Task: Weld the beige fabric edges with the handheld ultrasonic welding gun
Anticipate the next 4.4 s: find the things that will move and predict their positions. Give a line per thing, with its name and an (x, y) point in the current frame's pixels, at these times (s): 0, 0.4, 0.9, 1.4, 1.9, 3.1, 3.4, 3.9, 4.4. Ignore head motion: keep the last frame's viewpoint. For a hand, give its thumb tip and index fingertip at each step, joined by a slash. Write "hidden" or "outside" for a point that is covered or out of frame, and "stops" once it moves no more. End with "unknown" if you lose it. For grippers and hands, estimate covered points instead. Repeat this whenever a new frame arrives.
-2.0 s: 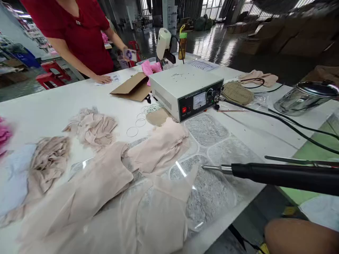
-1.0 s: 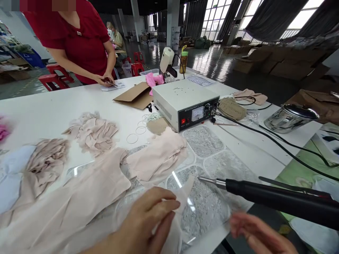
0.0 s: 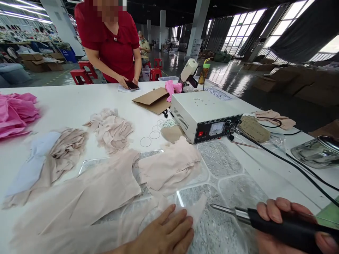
black ultrasonic welding gun: (302, 232) (309, 235) (316, 225) (314, 219) (312, 217) (311, 215) (305, 212) (305, 213) (315, 236)
sheer beige fabric piece: (149, 222) (182, 246) (185, 233) (193, 226) (190, 224) (183, 221) (182, 220) (178, 221) (169, 222)
left hand: outside/(193, 232) (189, 229)/(197, 221) (196, 215)/(201, 204) (194, 217)/(202, 209) (193, 217)/(198, 209) (191, 224)/(192, 210) (185, 225)/(196, 210) (188, 224)/(194, 211) (189, 225)/(192, 212)
right hand: (318, 225)/(291, 211) (299, 221)/(281, 207) (283, 204)/(277, 195) (284, 201)/(277, 192) (284, 201)/(277, 190) (279, 197)/(272, 187) (280, 196)/(272, 186) (276, 195)/(270, 187) (290, 220)/(274, 206)

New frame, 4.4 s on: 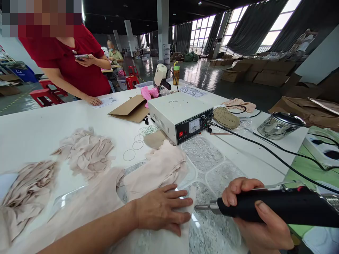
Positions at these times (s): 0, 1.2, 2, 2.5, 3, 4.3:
black ultrasonic welding gun: (281, 207) (283, 219) (283, 231) (277, 231) (289, 235) (319, 235)
sheer beige fabric piece: (160, 241) (162, 244) (161, 245) (161, 246) (162, 248) (199, 246)
left hand: (185, 234)/(188, 217) (186, 234)/(187, 217) (186, 239)/(187, 217) (186, 235)/(188, 218) (185, 235)/(188, 218) (189, 251)/(193, 234)
right hand: (260, 200)/(247, 190) (257, 212)/(244, 204) (263, 227)/(245, 216) (257, 229)/(240, 218) (269, 228)/(250, 217) (306, 228)/(282, 211)

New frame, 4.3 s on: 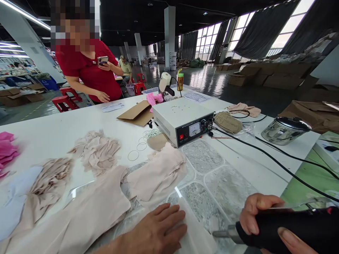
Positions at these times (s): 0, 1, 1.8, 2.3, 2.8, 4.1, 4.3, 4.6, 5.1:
black ultrasonic welding gun: (297, 229) (271, 204) (273, 206) (257, 197) (256, 196) (250, 197) (253, 197) (255, 199) (252, 199)
sheer beige fabric piece: (192, 241) (193, 233) (191, 231) (188, 225) (186, 223) (183, 224) (185, 225) stops
left hand: (182, 243)/(187, 229) (181, 245)/(186, 229) (180, 240)/(186, 227) (181, 231)/(179, 223) (177, 222)/(180, 220) (178, 224)/(180, 221) (177, 226)/(180, 222) (177, 227)/(178, 225) (178, 226)/(179, 225)
right hand: (286, 223)/(267, 208) (252, 195)/(241, 188) (255, 197)/(243, 189) (239, 189)/(230, 183) (239, 189)/(230, 183) (234, 190)/(224, 185) (237, 190)/(227, 183) (234, 189)/(226, 185) (231, 190)/(224, 185)

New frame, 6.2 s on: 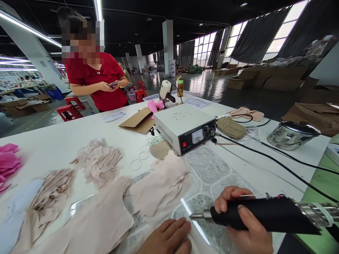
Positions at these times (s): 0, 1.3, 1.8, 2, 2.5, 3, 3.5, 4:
black ultrasonic welding gun: (269, 214) (318, 247) (309, 242) (306, 240) (296, 234) (274, 222) (271, 217) (291, 232)
sheer beige fabric piece: (195, 246) outside outside outside (196, 245) (196, 243) (196, 243) (198, 245)
left hand: (185, 247)/(187, 243) outside/(195, 233) outside/(200, 241) outside/(201, 244) outside/(202, 246) outside/(202, 246) outside/(202, 249) outside/(204, 250)
right hand: (242, 203)/(237, 200) (282, 234)/(266, 226) unknown

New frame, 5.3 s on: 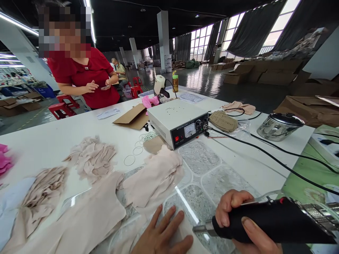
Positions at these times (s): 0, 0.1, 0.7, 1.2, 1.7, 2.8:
black ultrasonic welding gun: (271, 222) (271, 222) (285, 224) (286, 233) (293, 236) (276, 233)
sheer beige fabric piece: (186, 233) (186, 233) (185, 247) (191, 251) (187, 249) (187, 249)
left hand: (183, 253)/(191, 235) outside/(192, 236) outside/(186, 235) outside/(193, 247) outside outside
right hand: (248, 211)/(237, 209) (248, 212)/(236, 209) (263, 215)/(251, 210) (266, 224)/(251, 218) (270, 225)/(256, 221) (247, 222)/(239, 221)

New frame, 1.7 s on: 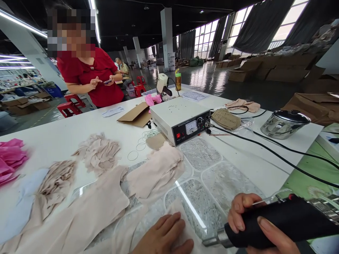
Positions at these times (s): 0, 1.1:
black ultrasonic welding gun: (283, 222) (266, 218)
right hand: (262, 213)/(250, 209) (239, 209)/(232, 209)

